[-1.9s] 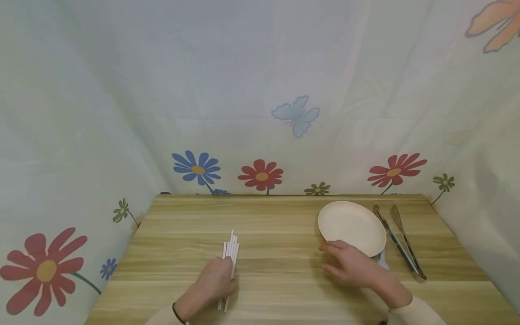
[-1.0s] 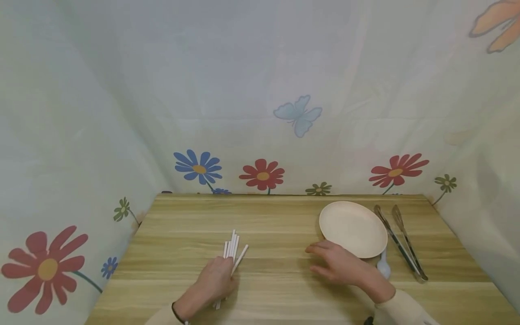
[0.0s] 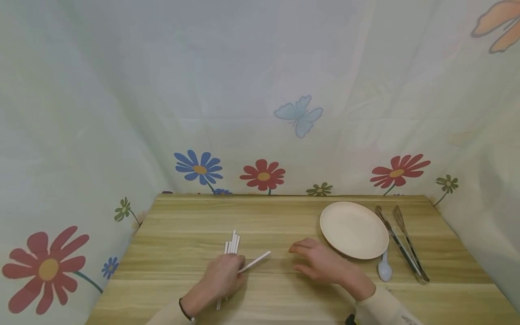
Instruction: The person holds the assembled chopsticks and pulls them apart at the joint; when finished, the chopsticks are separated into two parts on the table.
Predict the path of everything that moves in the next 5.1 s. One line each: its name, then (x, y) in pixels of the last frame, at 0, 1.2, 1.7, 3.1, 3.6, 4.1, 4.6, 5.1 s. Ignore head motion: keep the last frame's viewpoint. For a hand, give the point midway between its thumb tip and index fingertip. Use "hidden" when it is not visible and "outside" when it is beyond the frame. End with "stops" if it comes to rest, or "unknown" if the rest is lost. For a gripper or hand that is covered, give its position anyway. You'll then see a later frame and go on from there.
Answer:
white chopstick tip half: (240, 271) (255, 261) (264, 260) hidden (254, 248) (259, 250) (264, 251) (266, 255)
white chopstick handle half: (258, 259) (273, 257) (282, 260) hidden (314, 265) (316, 266) (316, 273) (318, 284)
left hand: (235, 271) (253, 259) (260, 258) unknown

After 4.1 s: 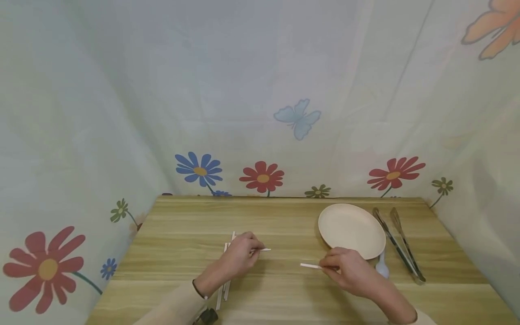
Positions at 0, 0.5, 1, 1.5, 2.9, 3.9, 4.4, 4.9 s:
white chopstick tip half: (258, 250) (263, 252) (265, 256) (267, 260) (267, 265) (266, 267) (262, 266) (262, 266)
white chopstick handle half: (315, 266) (315, 273) (316, 283) (318, 292) (316, 303) (317, 308) stops
left hand: (258, 248) (262, 250) (264, 253) (264, 257) (264, 264) (262, 258) (257, 258) (249, 260)
right hand: (314, 266) (315, 272) (316, 281) (318, 289) (316, 301) (316, 306) stops

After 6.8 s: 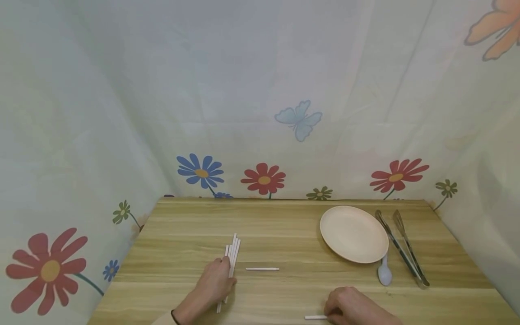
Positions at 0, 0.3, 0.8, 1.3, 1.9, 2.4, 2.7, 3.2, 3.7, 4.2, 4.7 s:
white chopstick tip half: hidden hidden hidden hidden (226, 272) (229, 267) (232, 263) (238, 258) (244, 257) (251, 254) (257, 253)
white chopstick handle half: (236, 253) (236, 253) (239, 250) (239, 252) (239, 250) (244, 247) (248, 246) (256, 246) (266, 247) (275, 248) (279, 251)
left hand: (230, 272) (226, 271) (225, 271) (224, 272) (224, 269) (226, 267) (229, 264) (234, 258) (242, 256) (248, 253) (256, 251)
right hand: (320, 315) (320, 315) (320, 315) (320, 315) (320, 315) (320, 307) (318, 298) (310, 282) (301, 269) (294, 263) (288, 256)

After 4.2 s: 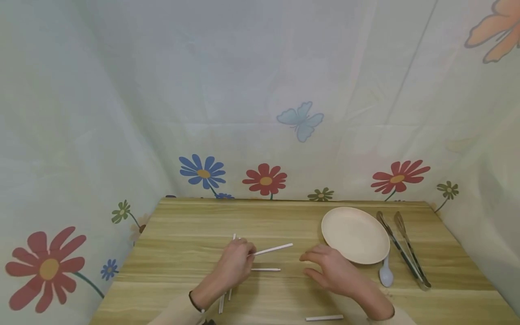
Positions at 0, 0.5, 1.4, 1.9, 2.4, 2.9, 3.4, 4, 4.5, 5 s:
white chopstick tip half: (253, 255) (259, 254) (269, 256) (272, 257) (247, 244) (262, 253) (265, 254) (267, 255) stops
white chopstick handle half: (276, 248) (281, 252) (291, 256) (291, 256) (329, 254) (322, 261) (322, 264) (321, 272) (323, 275) (323, 281)
left hand: (250, 253) (258, 252) (268, 255) (270, 254) (243, 244) (259, 250) (262, 253) stops
right hand: (296, 263) (290, 257) (286, 255) (287, 254) (321, 253) (313, 260) (314, 263) (313, 269) (314, 273) (315, 279)

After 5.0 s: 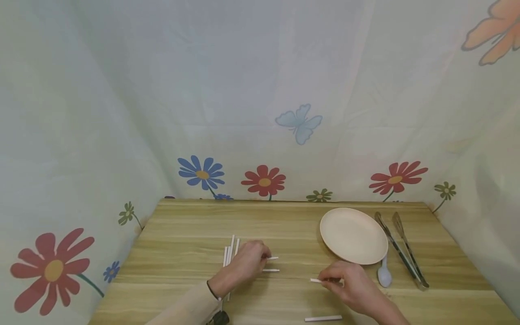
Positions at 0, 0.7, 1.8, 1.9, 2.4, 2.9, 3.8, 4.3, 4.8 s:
white chopstick tip half: (267, 258) (267, 262) (268, 267) (268, 267) (267, 268) (267, 268) (268, 268) (262, 269) (262, 269)
white chopstick handle half: (323, 282) (322, 290) (322, 295) (322, 294) (322, 295) (322, 299) (322, 308) stops
left hand: (263, 256) (263, 260) (262, 265) (261, 265) (261, 266) (262, 266) (260, 265) (258, 263) (252, 260)
right hand: (314, 280) (313, 287) (313, 291) (312, 291) (313, 292) (312, 295) (313, 306) stops

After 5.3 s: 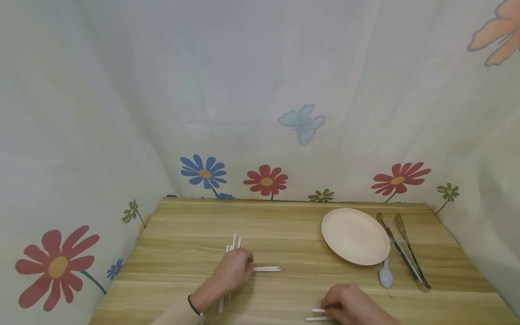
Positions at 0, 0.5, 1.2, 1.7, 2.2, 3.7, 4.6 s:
left hand: (248, 262) (240, 265) (234, 267) (232, 269) (232, 270) (227, 268) (227, 268)

